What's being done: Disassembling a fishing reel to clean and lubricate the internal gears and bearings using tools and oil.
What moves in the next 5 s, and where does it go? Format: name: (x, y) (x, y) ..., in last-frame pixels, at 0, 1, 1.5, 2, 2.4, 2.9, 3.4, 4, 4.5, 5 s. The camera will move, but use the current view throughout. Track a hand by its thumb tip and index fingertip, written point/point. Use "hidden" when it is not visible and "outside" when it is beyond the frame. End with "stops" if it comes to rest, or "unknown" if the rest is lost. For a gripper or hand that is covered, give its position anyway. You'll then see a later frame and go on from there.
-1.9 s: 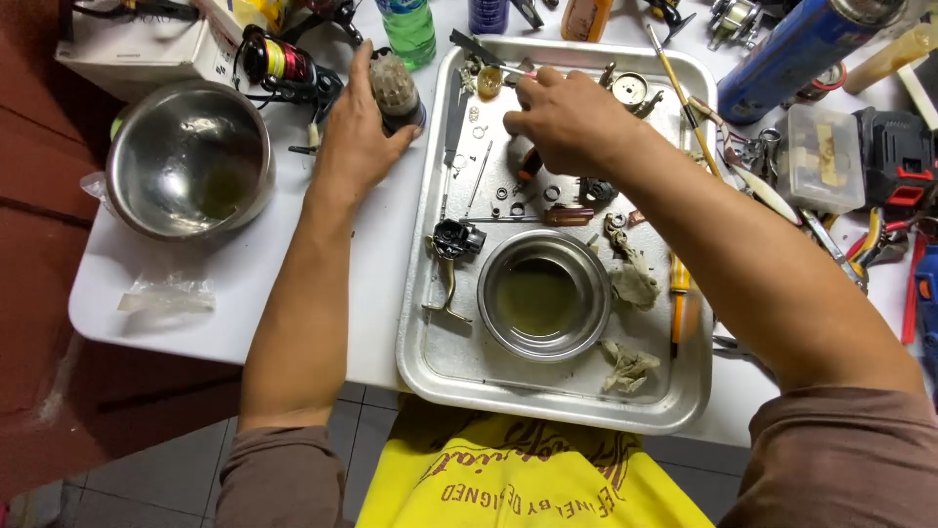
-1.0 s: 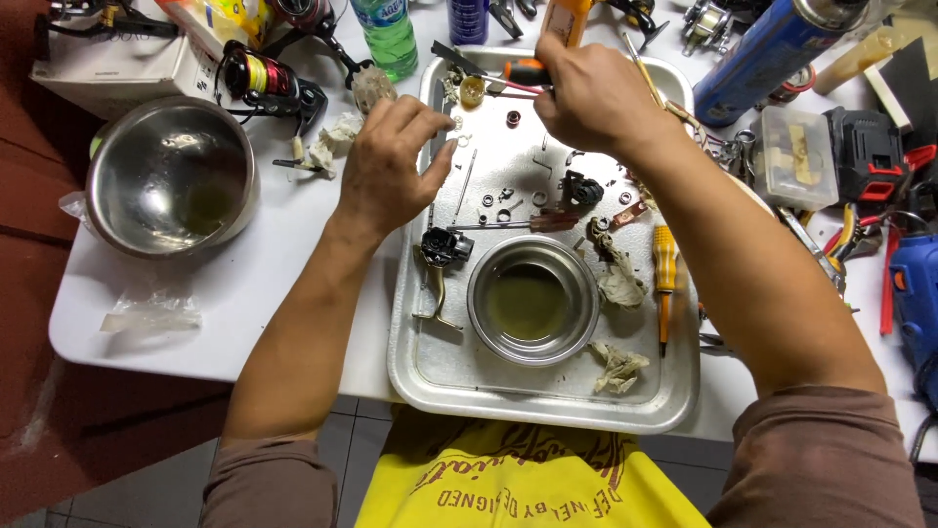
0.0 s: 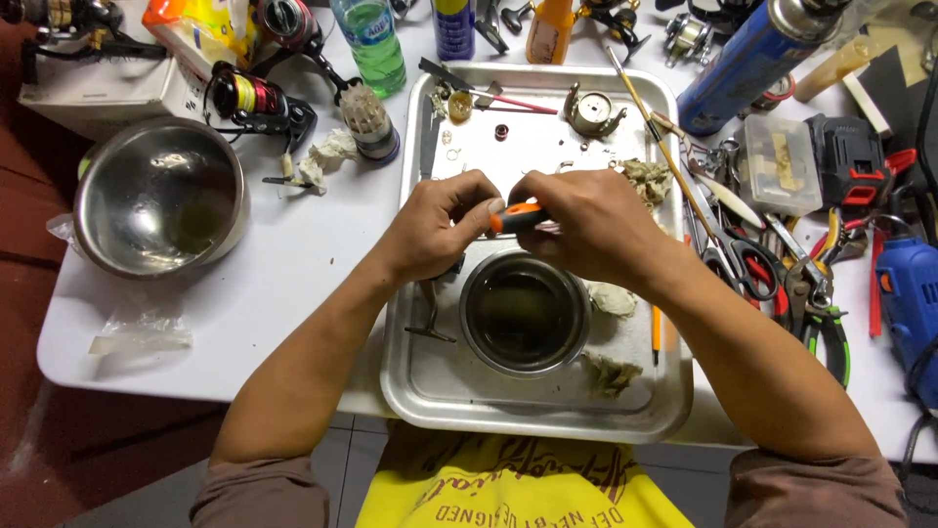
orange and grey screwdriver: (523, 219) (593, 213) (593, 204) (605, 199) (621, 219) (614, 262) (614, 263) (623, 284) (610, 296) (605, 261)
black reel body with metallic foot: (437, 290) (437, 290) (441, 269) (426, 248) (483, 230) (500, 261) (513, 267) (511, 294) (518, 308) (517, 310)
left hand: (496, 202)/(505, 211) (522, 222)/(526, 212) (445, 281)/(451, 240) (434, 259)/(445, 223) (486, 239)/(485, 199) (507, 273)/(518, 233) (510, 281)/(531, 244) (519, 306)/(531, 268) (522, 324)/(543, 285) (519, 327)/(539, 285)
right hand: (516, 233)/(521, 206) (571, 223)/(563, 203) (575, 199)/(562, 187) (597, 187)/(576, 183) (594, 243)/(582, 200) (575, 276)/(559, 250) (570, 269)/(560, 248) (583, 297)/(565, 276) (564, 304)/(563, 287) (570, 263)/(566, 271)

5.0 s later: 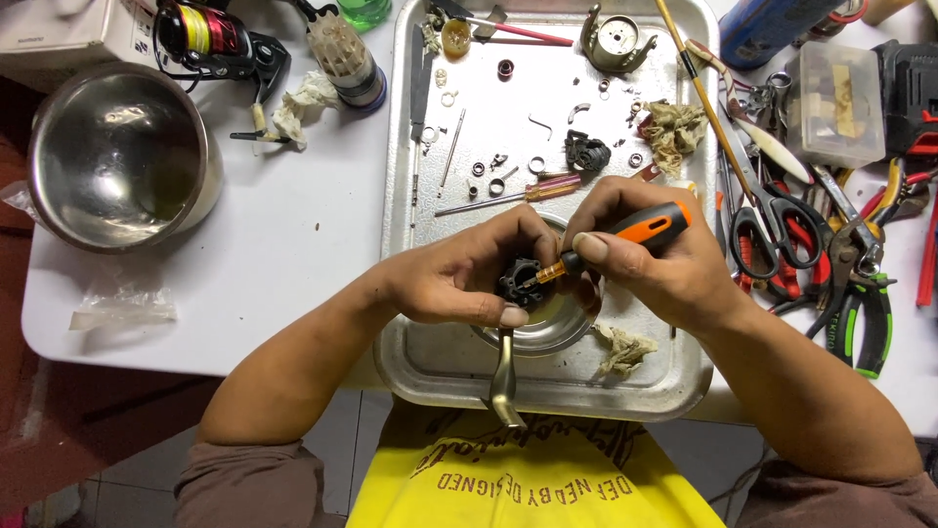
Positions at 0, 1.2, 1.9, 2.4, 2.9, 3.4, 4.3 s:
orange and grey screwdriver: (623, 238) (674, 189) (656, 216) (651, 239) (655, 257) (669, 272) (647, 270)
black reel body with metallic foot: (517, 293) (535, 250) (538, 246) (537, 246) (537, 252) (532, 286) (530, 295)
left hand: (518, 315)/(543, 267) (523, 264)/(557, 213) (532, 262)/(554, 217) (531, 258)/(554, 221) (535, 270)/(558, 224) (524, 301)/(556, 240) (534, 310)/(563, 274)
right hand: (580, 242)/(575, 248) (640, 185)/(620, 187) (611, 213)/(600, 209) (600, 238)/(598, 219) (596, 246)/(595, 233) (611, 274)/(608, 267) (590, 277)/(584, 267)

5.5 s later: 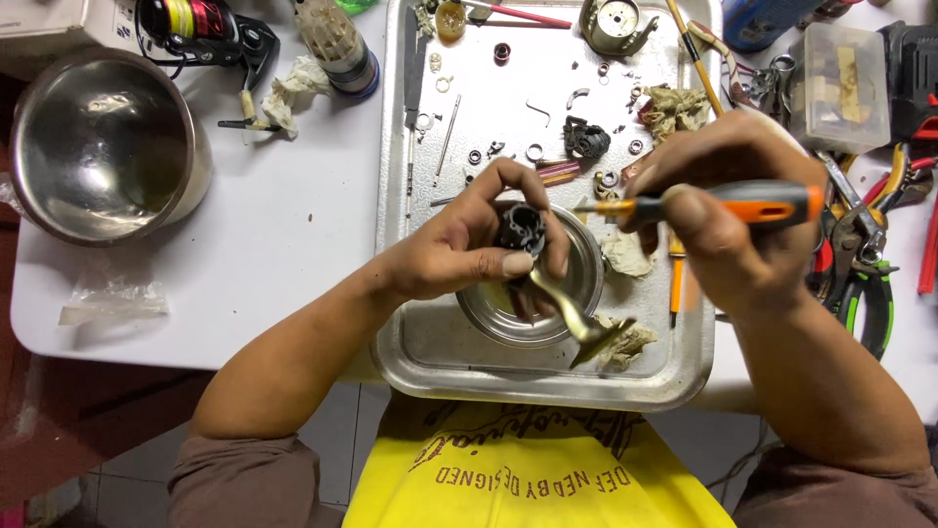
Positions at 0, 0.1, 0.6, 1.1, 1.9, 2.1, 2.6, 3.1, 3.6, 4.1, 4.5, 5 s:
orange and grey screwdriver: (721, 204) (745, 200) (687, 217) (658, 250) (598, 270) (597, 282) (586, 306) (584, 311) stops
black reel body with metallic foot: (526, 243) (528, 239) (526, 227) (508, 235) (465, 239) (464, 245) (465, 263) stops
left hand: (523, 262)/(538, 214) (516, 264)/(546, 191) (512, 253)/(547, 184) (513, 262)/(524, 194) (461, 232)/(500, 223) (460, 232)/(496, 238) (457, 241)/(504, 261) (464, 244)/(508, 271) (459, 241)/(505, 276) (464, 237)/(505, 276) stops
right hand: (675, 199)/(655, 181) (705, 195)/(689, 157) (629, 215)/(622, 191) (610, 266)/(595, 234) (558, 284)/(540, 251) (552, 296)/(537, 263) (545, 320)/(522, 287) (546, 331)/(519, 294) (549, 326)/(527, 298) (535, 322)/(517, 298) stops

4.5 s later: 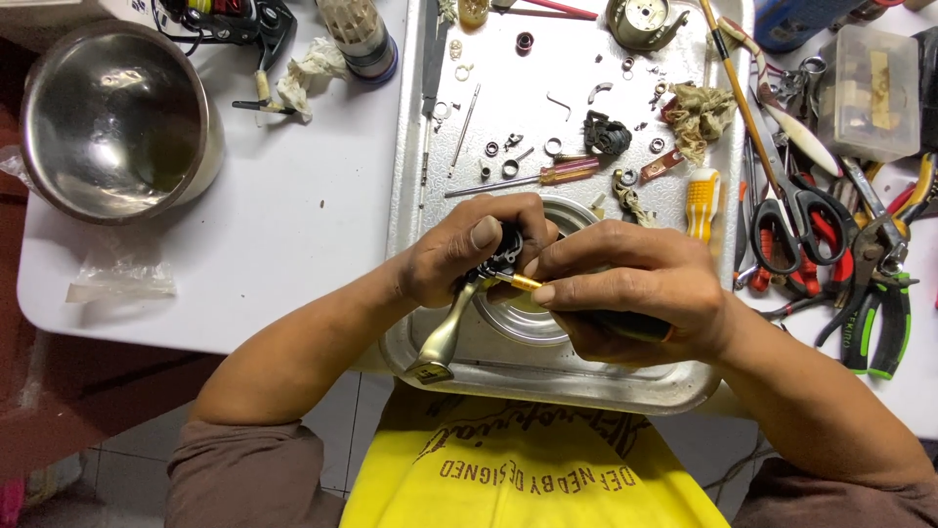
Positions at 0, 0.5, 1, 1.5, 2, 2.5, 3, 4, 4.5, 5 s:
orange and grey screwdriver: (604, 314) (609, 315) (601, 315) (603, 313) (612, 299) (622, 215) (671, 188) (694, 129) (417, 91) hidden
black reel body with metallic foot: (491, 261) (494, 258) (493, 263) (499, 257) (492, 252) (524, 149) (558, 158) (527, 145) (239, 16) (264, 57)
left hand: (493, 231)/(527, 269) (494, 224)/(528, 267) (497, 237)/(531, 273) (506, 222)/(536, 262) (493, 204)/(533, 256) (477, 137)/(521, 118) (531, 191)/(535, 147) (500, 174)/(500, 124) (185, 41)/outside (209, 83)/(219, 4)
right hand: (555, 316)/(537, 295) (557, 316)/(540, 296) (552, 311)/(539, 295) (551, 293)/(528, 289) (564, 290)/(545, 274) (558, 209)/(559, 179) (595, 172)/(597, 177) (640, 152)/(638, 112) (400, 114)/(401, 74) (374, 101)/(387, 87)

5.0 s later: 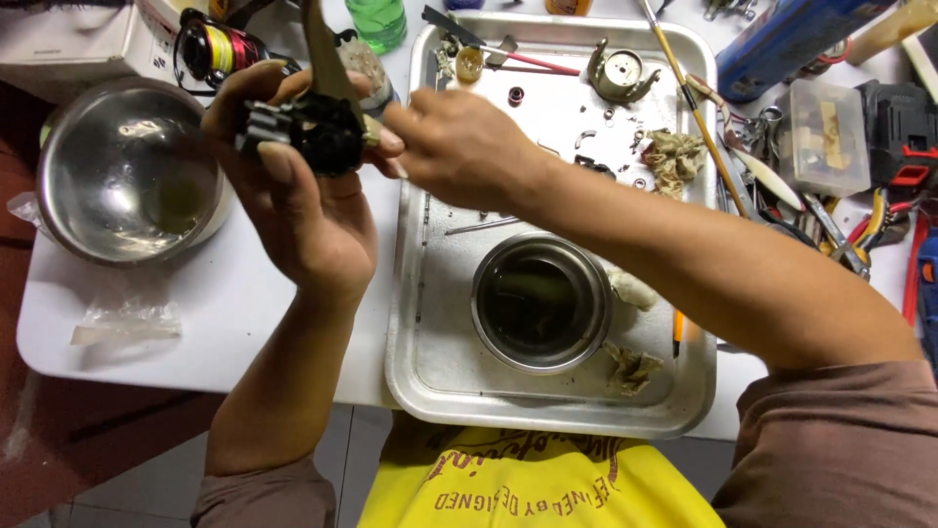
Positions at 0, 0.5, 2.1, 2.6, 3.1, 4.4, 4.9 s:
black reel body with metallic foot: (315, 125) (328, 125) (517, 178) (504, 180) (488, 176) (508, 207) (510, 211)
orange oil bottle with black nozzle: (569, 6) (569, 6) hidden hidden hidden (635, 191) (627, 196)
left hand: (273, 149)/(276, 81) (291, 159)/(290, 87) (494, 207)/(495, 152) (506, 214)/(495, 152) (461, 192)/(451, 151) (482, 237)/(462, 185) (505, 250)/(468, 195)
right hand: (387, 150)/(399, 138) (369, 175)/(347, 164) unknown

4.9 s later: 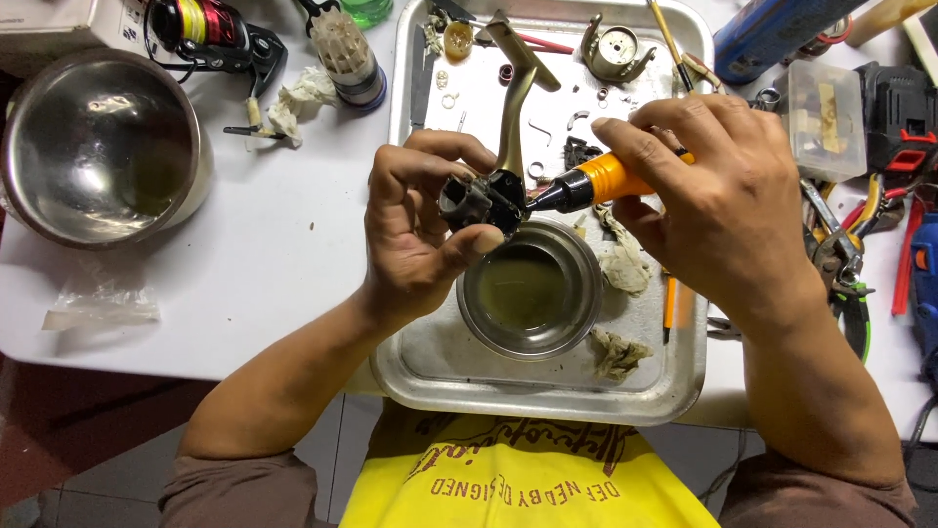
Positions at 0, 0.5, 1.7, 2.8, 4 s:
black reel body with metallic foot: (492, 194) (488, 195) (467, 186) (472, 185) (478, 187)
orange oil bottle with black nozzle: (616, 177) (606, 179) (587, 197) (574, 203) (586, 202)
left hand: (486, 235)/(448, 176) (492, 250)/(451, 178) (464, 212)/(433, 170) (479, 220)/(447, 173) (476, 212)/(447, 172)
right hand: (625, 181)/(608, 121) (624, 186)/(601, 126) (590, 215)/(569, 156) (583, 184)/(582, 143) (604, 162)/(587, 142)

